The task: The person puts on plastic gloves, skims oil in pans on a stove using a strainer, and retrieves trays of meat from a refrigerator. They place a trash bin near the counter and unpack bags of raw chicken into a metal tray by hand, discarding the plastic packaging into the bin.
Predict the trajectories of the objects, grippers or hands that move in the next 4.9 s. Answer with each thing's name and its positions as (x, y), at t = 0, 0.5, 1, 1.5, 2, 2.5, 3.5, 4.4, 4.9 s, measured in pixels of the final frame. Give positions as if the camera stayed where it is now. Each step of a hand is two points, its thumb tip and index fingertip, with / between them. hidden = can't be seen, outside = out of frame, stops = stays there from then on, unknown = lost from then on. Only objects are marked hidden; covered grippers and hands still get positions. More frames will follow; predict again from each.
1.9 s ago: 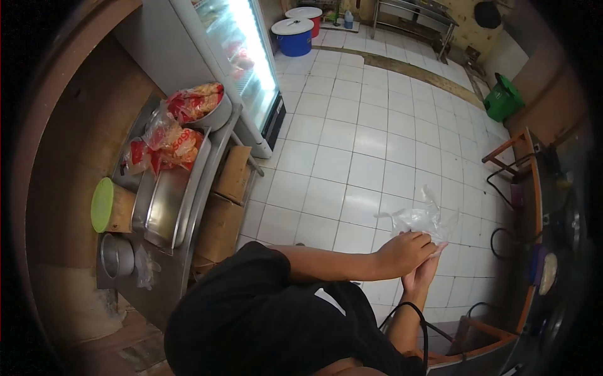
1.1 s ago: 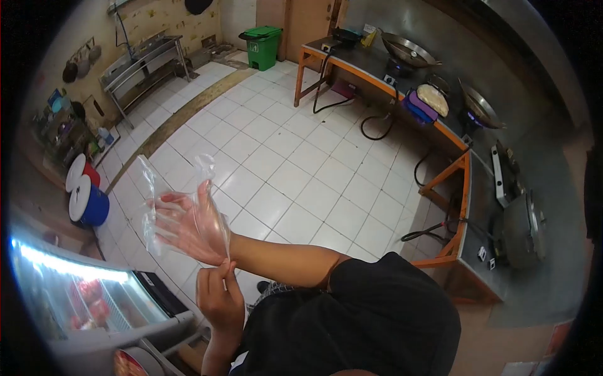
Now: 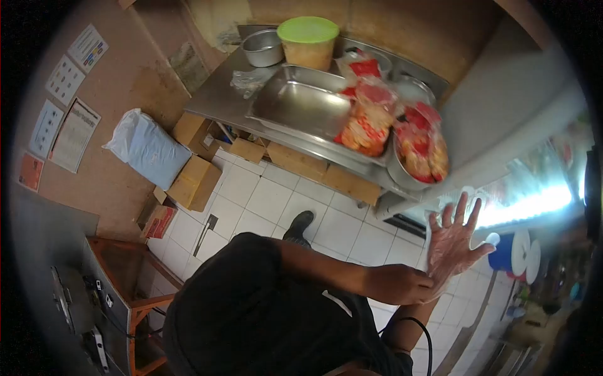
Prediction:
left hand: (414, 302)/(424, 290) (263, 74)/(260, 72) (193, 107)/(196, 108) (209, 134)/(211, 132) (236, 233)/(235, 237) (238, 373)/(234, 370) outside outside outside
right hand: (491, 247)/(479, 201) (361, 165)/(357, 169) (306, 108)/(303, 118) (219, 131)/(219, 129) (239, 224)/(243, 219) (227, 358)/(224, 356) outside outside outside

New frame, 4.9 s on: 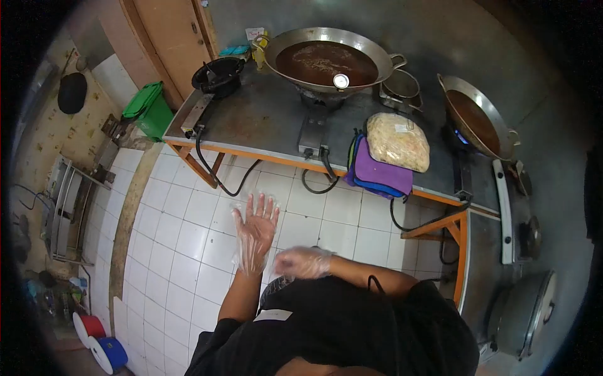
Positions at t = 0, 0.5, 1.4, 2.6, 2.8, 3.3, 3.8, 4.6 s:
long-handled mesh strainer: (401, 85) (401, 85) (404, 73) (347, 70) (330, 70) (307, 47) (305, 41) (313, 20)
left hand: (233, 210)/(253, 195) (246, 254)/(254, 251) (256, 289)/(258, 293) (256, 289)/(259, 289) (259, 280)/(261, 281) (255, 260)/(258, 262) (259, 265)/(262, 267) (251, 263)/(255, 265)
right hand: (275, 274)/(281, 269) (365, 144)/(368, 144) (417, 106)/(414, 108) (376, 73)/(378, 77) (361, 71)/(362, 74) (347, 55)/(346, 59) (345, 49)/(343, 52) (351, 48)/(354, 53)

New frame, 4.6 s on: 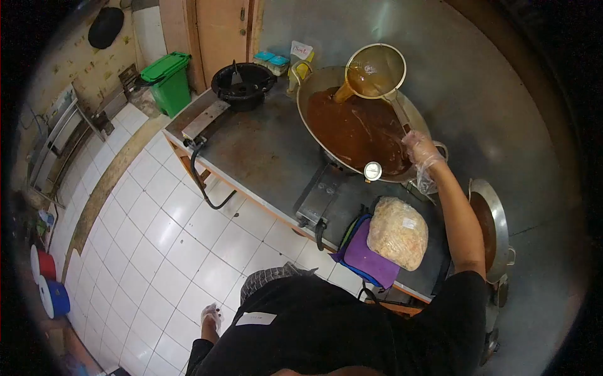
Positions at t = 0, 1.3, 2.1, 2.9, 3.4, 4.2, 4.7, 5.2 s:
long-handled mesh strainer: (376, 72) (470, 120) (508, 256) (500, 240) (504, 229) (508, 225) stops
left hand: (212, 302)/(215, 303) (214, 271)/(214, 272) (285, 303)/(284, 301) (286, 310)/(285, 311) (286, 314)/(284, 314) (290, 317)/(288, 316) (298, 317)/(295, 317) (297, 317)/(295, 318)
right hand: (406, 137)/(406, 143) (506, 178)/(501, 173) (505, 294)/(504, 293) (499, 271)/(497, 272) (504, 263)/(501, 264) stops

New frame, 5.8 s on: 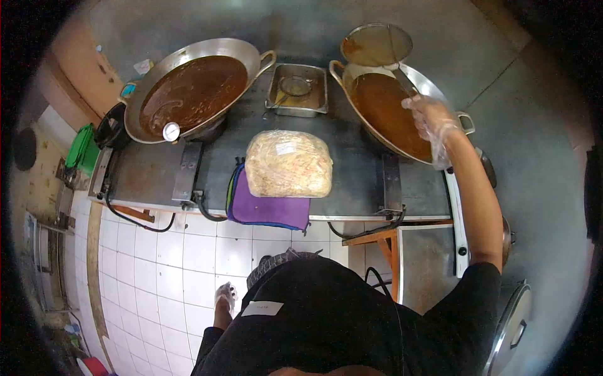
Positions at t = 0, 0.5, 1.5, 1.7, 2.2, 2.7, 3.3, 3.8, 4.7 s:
long-handled mesh strainer: (377, 46) (287, 74) (292, 78) (298, 41) (421, 32) (447, 124) (406, 110) (394, 90) (389, 73)
left hand: (228, 282)/(230, 283) (205, 303)/(208, 305) (191, 295)/(194, 295) (196, 301)/(200, 300) (218, 281)/(220, 282) (253, 298)/(255, 299) (255, 301)/(255, 300) stops
right hand: (410, 102)/(405, 107) (301, 119)/(305, 117) (308, 123)/(311, 123) (318, 102)/(322, 101) (467, 86)/(469, 88) (473, 168)/(473, 173) (440, 150)/(437, 153) (436, 133)/(435, 137) (430, 137)/(432, 139)

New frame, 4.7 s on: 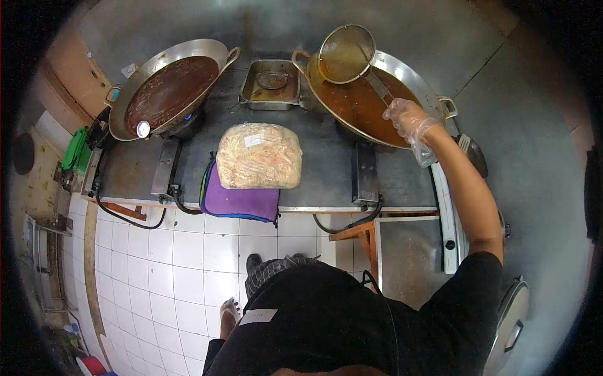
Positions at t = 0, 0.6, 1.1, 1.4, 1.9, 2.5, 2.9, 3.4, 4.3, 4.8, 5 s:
long-handled mesh strainer: (347, 55) (341, 53) (342, 48) (308, 12) (268, 60) (271, 78) stops
left hand: (232, 297)/(234, 298) (200, 292)/(203, 293) (182, 290)/(186, 291) (170, 281)/(173, 282) (177, 294)/(182, 296) (171, 281)/(174, 283) (190, 275)/(189, 270) (314, 265)/(312, 260) (215, 346)/(217, 346) (207, 334)/(206, 334) (167, 322)/(171, 320)
right hand: (387, 114)/(390, 116) (368, 108)/(370, 114) (343, 77)/(343, 82) (291, 64)/(298, 68) (256, 108)/(260, 107) (249, 130)/(247, 133) (328, 210)/(303, 205) (335, 219)/(320, 216) (360, 208)/(364, 213) (268, 264)/(269, 268) (205, 287)/(210, 283)

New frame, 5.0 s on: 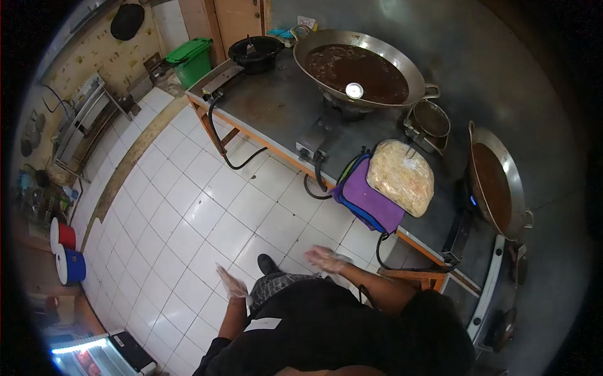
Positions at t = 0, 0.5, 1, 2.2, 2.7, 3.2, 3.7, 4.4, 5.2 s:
left hand: (227, 267)/(225, 266) (166, 211)/(179, 210) (163, 243)/(170, 241) outside outside unknown
right hand: (306, 258)/(306, 256) (202, 244)/(208, 245) (189, 246)/(196, 247) (128, 370)/(133, 367) unknown

